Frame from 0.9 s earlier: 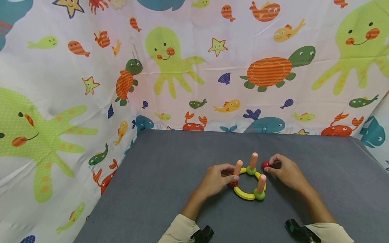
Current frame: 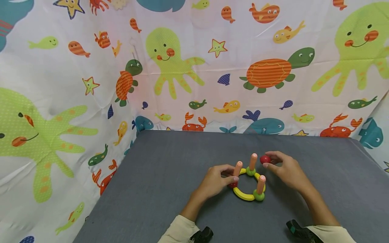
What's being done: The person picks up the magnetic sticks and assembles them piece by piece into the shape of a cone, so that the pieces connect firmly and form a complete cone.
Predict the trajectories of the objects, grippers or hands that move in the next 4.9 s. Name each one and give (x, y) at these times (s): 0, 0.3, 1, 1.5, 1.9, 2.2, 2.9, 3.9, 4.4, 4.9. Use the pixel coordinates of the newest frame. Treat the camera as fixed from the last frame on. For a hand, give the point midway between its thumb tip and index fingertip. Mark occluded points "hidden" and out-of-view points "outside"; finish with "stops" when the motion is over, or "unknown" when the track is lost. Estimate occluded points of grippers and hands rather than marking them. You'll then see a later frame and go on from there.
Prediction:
red magnetic ball: (265, 160) (264, 154) (257, 151) (253, 154) (249, 158) stops
peach magnetic stick: (261, 184) (261, 184) (261, 184) (261, 184) (261, 184) (261, 184) (261, 184) (262, 185) (261, 182) (259, 173)
right hand: (264, 159) (263, 152) (258, 151) (253, 153) (250, 158) (248, 160) (253, 159) (261, 177) (260, 181) (257, 172)

